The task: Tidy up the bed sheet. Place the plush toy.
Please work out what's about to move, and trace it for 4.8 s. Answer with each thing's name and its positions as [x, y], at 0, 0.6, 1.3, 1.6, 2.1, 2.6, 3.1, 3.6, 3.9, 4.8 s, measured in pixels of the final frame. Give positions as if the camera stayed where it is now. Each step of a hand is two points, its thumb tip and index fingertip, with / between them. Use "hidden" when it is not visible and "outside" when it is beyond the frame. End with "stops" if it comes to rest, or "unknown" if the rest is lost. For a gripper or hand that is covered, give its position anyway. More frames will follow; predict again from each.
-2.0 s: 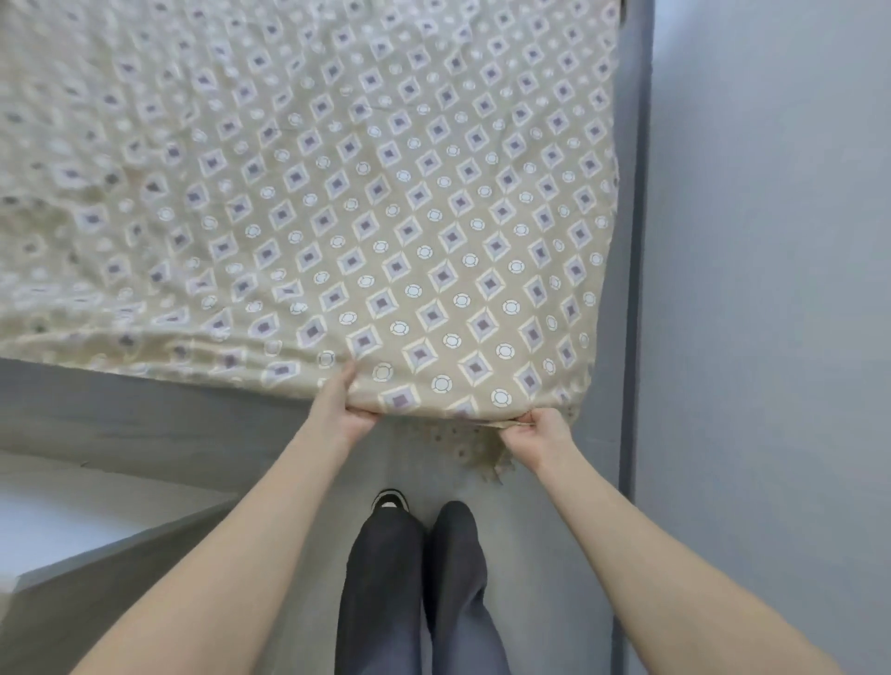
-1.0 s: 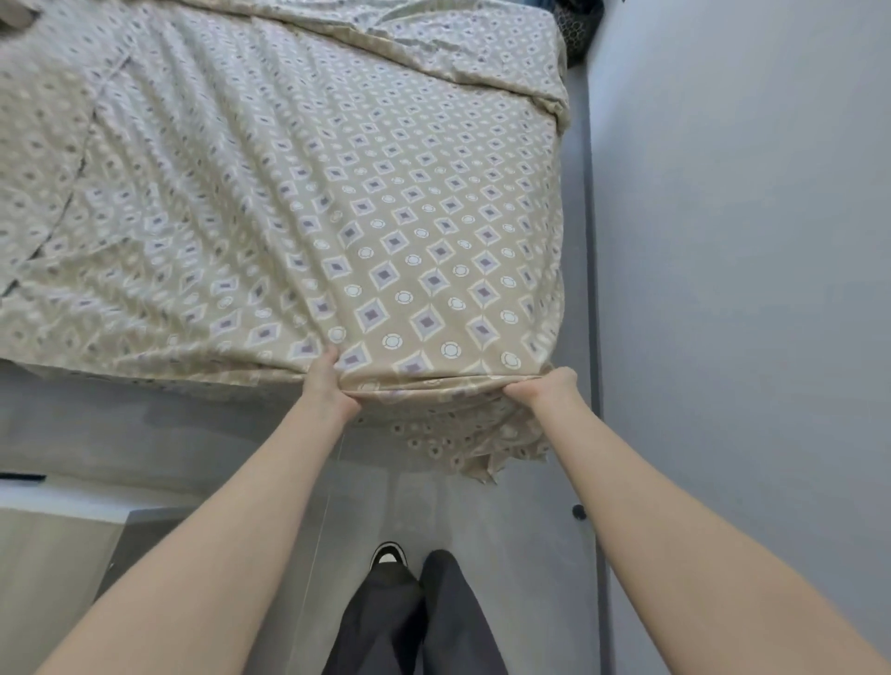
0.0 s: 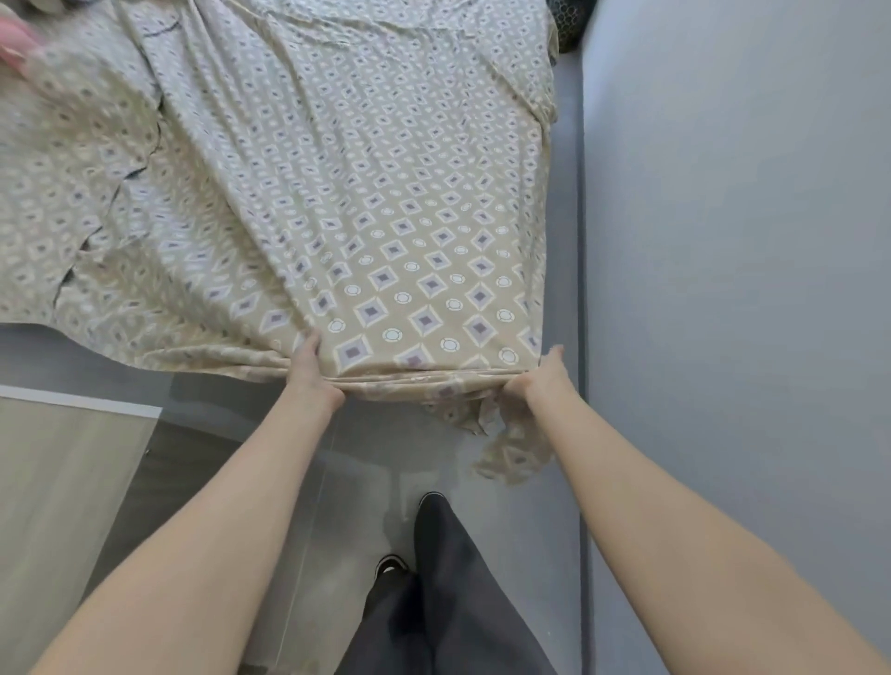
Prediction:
beige diamond-patterned top sheet: [341, 188] [357, 194] [356, 217] [363, 244] [388, 262] [372, 173] stops
left hand: [311, 316]/[334, 325] [305, 353]/[319, 367] [331, 370]/[326, 390] [348, 402]/[339, 428] [384, 447]/[382, 451] [380, 317]/[379, 312] [232, 197]/[236, 196] [63, 94]/[75, 98] [10, 41]/[12, 39] outside
right hand: [533, 338]/[526, 373] [569, 407]/[547, 393] [569, 382]/[549, 388] [563, 430]/[547, 440] [547, 457]/[530, 468] [525, 334]/[513, 331] [387, 189]/[374, 192] [231, 86]/[221, 93] [170, 31]/[160, 41] outside

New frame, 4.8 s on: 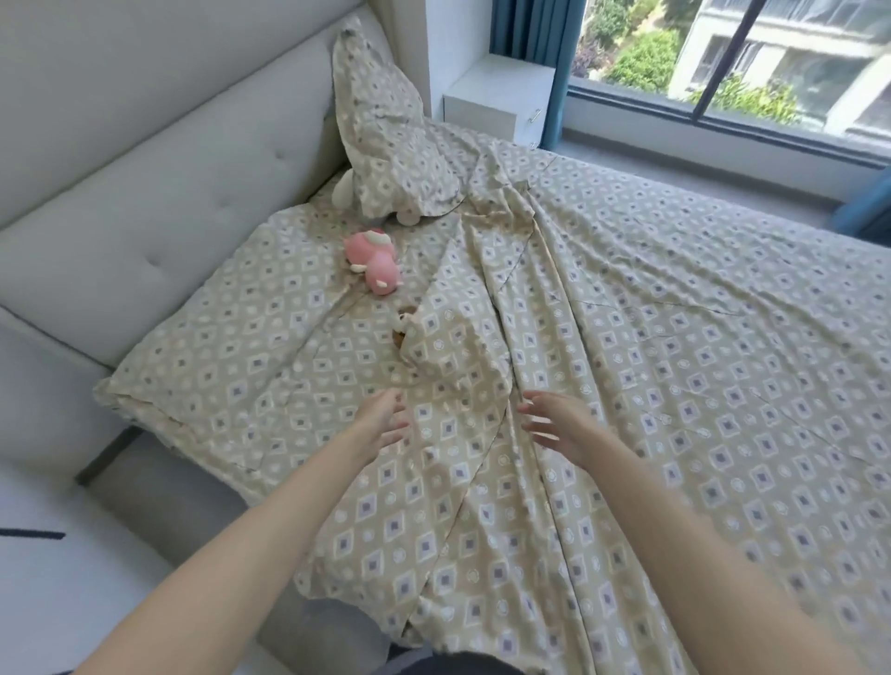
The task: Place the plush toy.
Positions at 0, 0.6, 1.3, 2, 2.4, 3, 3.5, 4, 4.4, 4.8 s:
brown and white teddy bear: [402, 326] [402, 326] [402, 326] [411, 327] [412, 332] [398, 317] [314, 237] [257, 229] [262, 230] [263, 251]
left hand: [399, 392]/[403, 393] [360, 347]/[363, 352] [363, 301]/[367, 308] [415, 323]/[411, 330] [422, 325]/[417, 343] [384, 310]/[358, 314] [288, 235]/[255, 226] [241, 233]/[209, 231] [239, 233]/[220, 234] [289, 266]/[293, 265]
right hand: [535, 407]/[520, 397] [473, 388]/[465, 381] [391, 363]/[394, 363] [387, 380]/[406, 390] [381, 390]/[397, 388] [390, 374]/[395, 374] [341, 300]/[348, 301] [302, 273]/[300, 272] [311, 282]/[319, 281] [330, 312]/[340, 311]

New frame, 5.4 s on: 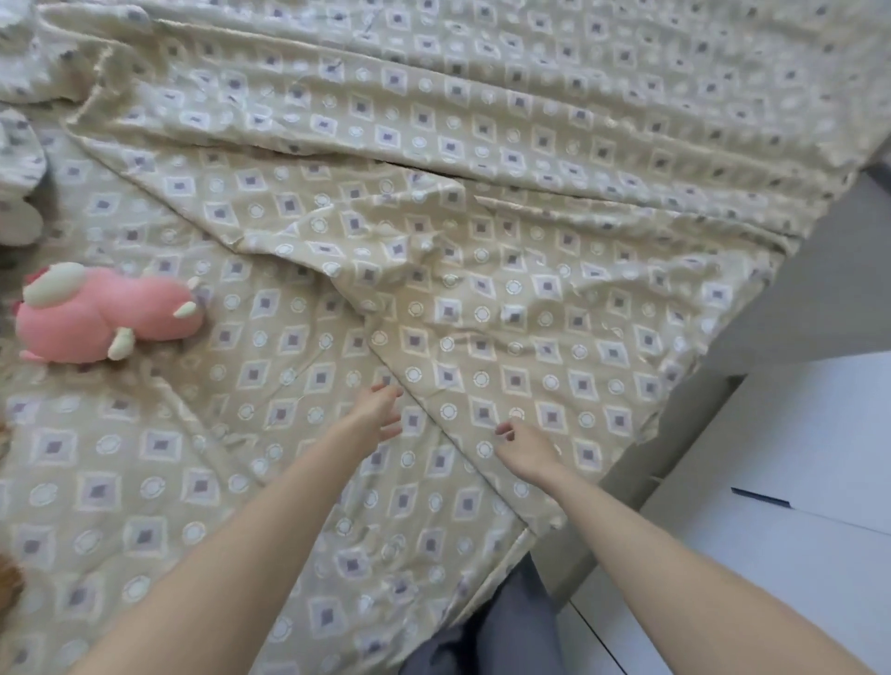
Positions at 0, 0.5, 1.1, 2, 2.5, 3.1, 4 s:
beige diamond-patterned top sheet: [529, 181] [538, 268] [554, 193] [513, 280] [512, 311] [478, 374] [335, 170]
left hand: [400, 391]/[392, 389] [421, 407]/[430, 389] [493, 475]/[516, 389] [421, 599]/[427, 576] [403, 635]/[449, 582] [414, 622]/[443, 588] outside
right hand: [501, 444]/[497, 431] [515, 492]/[517, 453] [598, 496]/[600, 486] outside outside outside/[553, 663] outside

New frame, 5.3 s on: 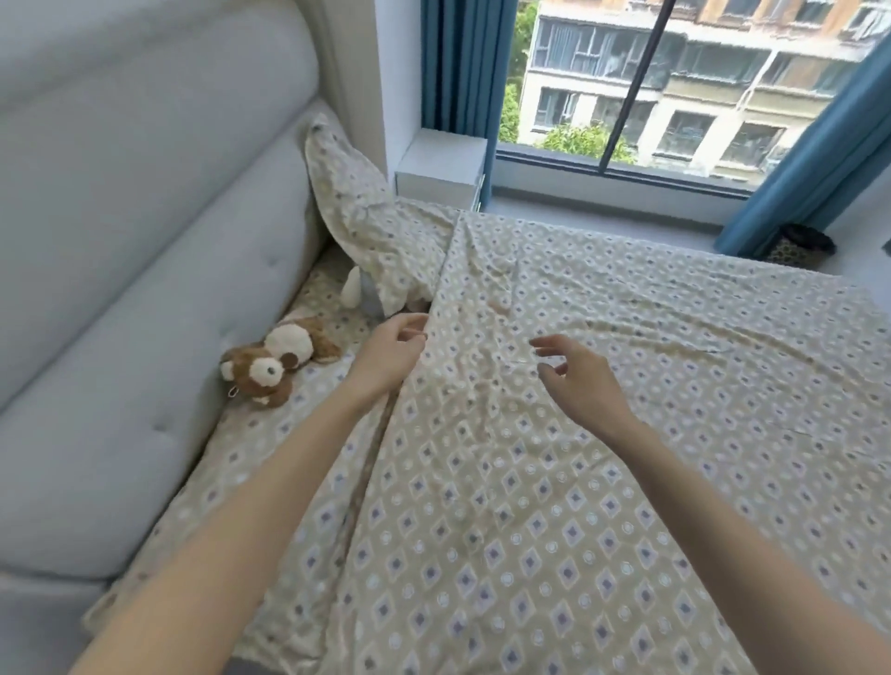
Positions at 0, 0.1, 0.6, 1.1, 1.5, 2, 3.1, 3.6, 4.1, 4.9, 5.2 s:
brown and white teddy bear: [278, 358] [278, 358] [278, 358] [278, 358] [278, 358] [285, 359] [246, 356] [246, 349] [231, 341] stops
pink plush bear: [394, 349] [394, 349] [394, 349] [394, 349] [394, 349] [394, 349] [394, 349] [394, 349] [394, 349] [364, 324] [320, 322]
left hand: [423, 332]/[429, 315] [381, 344]/[388, 323] [238, 401]/[232, 380] [205, 379]/[188, 384] [240, 358]/[235, 382] [258, 352]/[258, 370] [224, 325]/[206, 318] [229, 326]/[229, 311] [331, 346]/[341, 336] [299, 331]/[306, 325] [284, 300]/[285, 316]
right hand: [543, 360]/[531, 335] [506, 355]/[493, 334] [382, 379]/[365, 367] [281, 363]/[275, 350] [281, 364]/[280, 350] [302, 382]/[301, 366] [309, 395]/[312, 378] [337, 386]/[340, 371] [385, 375]/[385, 379] [369, 343]/[365, 340] [338, 341]/[333, 336]

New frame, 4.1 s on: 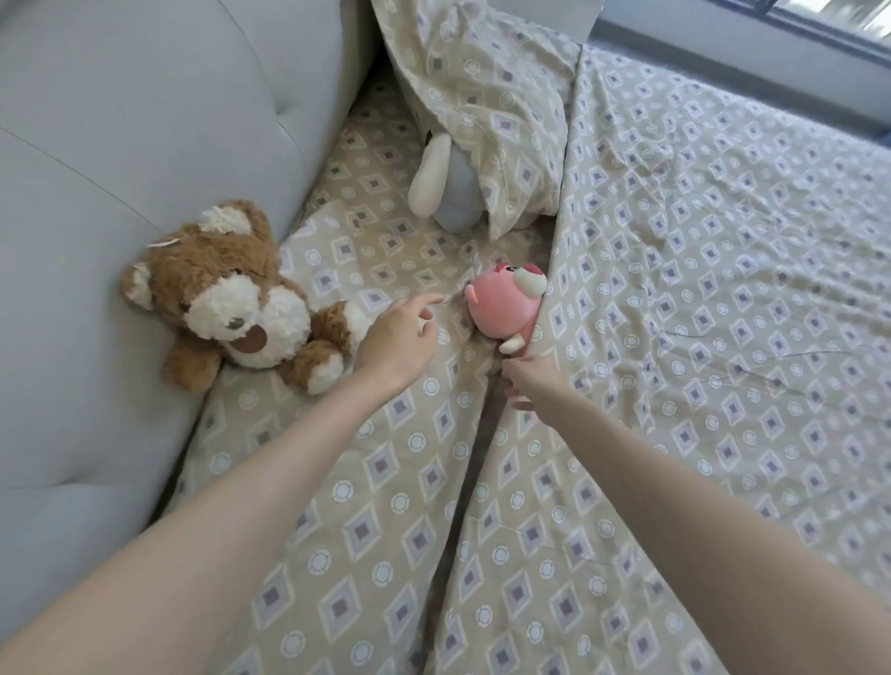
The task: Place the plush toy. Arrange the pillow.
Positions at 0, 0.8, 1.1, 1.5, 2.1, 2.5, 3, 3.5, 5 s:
pink plush bear: [507, 305] [483, 269] [428, 279] [345, 400] [135, 448] [152, 418] [154, 426] outside hidden
left hand: [429, 317]/[443, 293] [367, 281]/[375, 263] [357, 226]/[346, 253] [317, 429]/[260, 351] [169, 475]/[108, 354] [185, 469]/[95, 370] [156, 444]/[121, 363] [202, 391]/[255, 301] unknown
right hand: [508, 365]/[501, 366] [498, 313]/[494, 308] [475, 337]/[466, 325] [376, 520]/[363, 514] [194, 530]/[206, 419] [230, 450]/[228, 372] [274, 442]/[255, 393] [542, 450]/[496, 375] unknown

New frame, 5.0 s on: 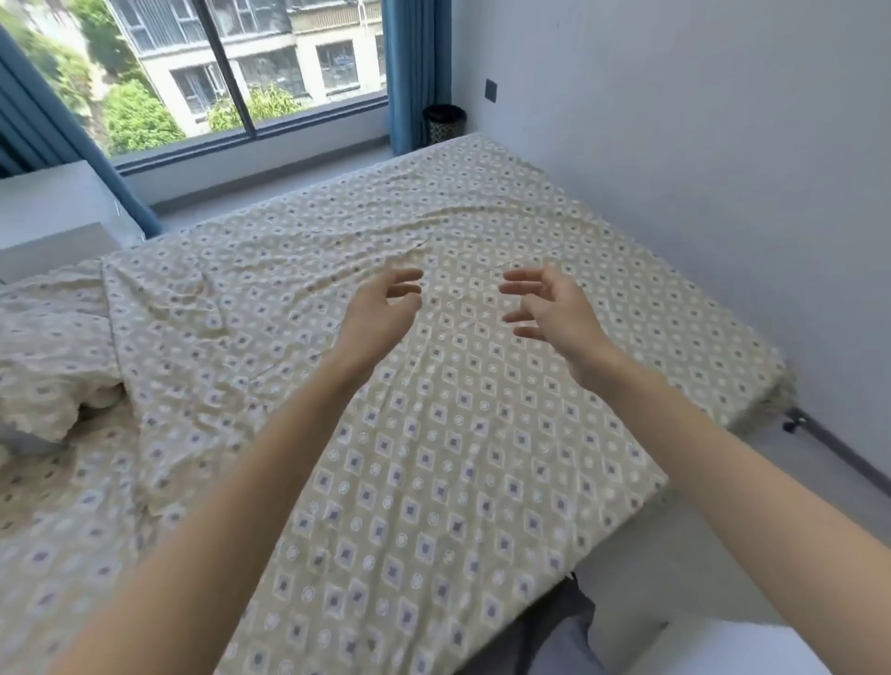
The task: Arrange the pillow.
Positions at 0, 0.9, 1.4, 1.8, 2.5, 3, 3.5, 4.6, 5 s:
left hand: [414, 294]/[424, 268] [688, 165]/[687, 148] [888, 103]/[888, 91] outside outside outside outside outside outside
right hand: [524, 297]/[507, 276] [781, 185]/[765, 167] outside outside outside outside outside outside outside

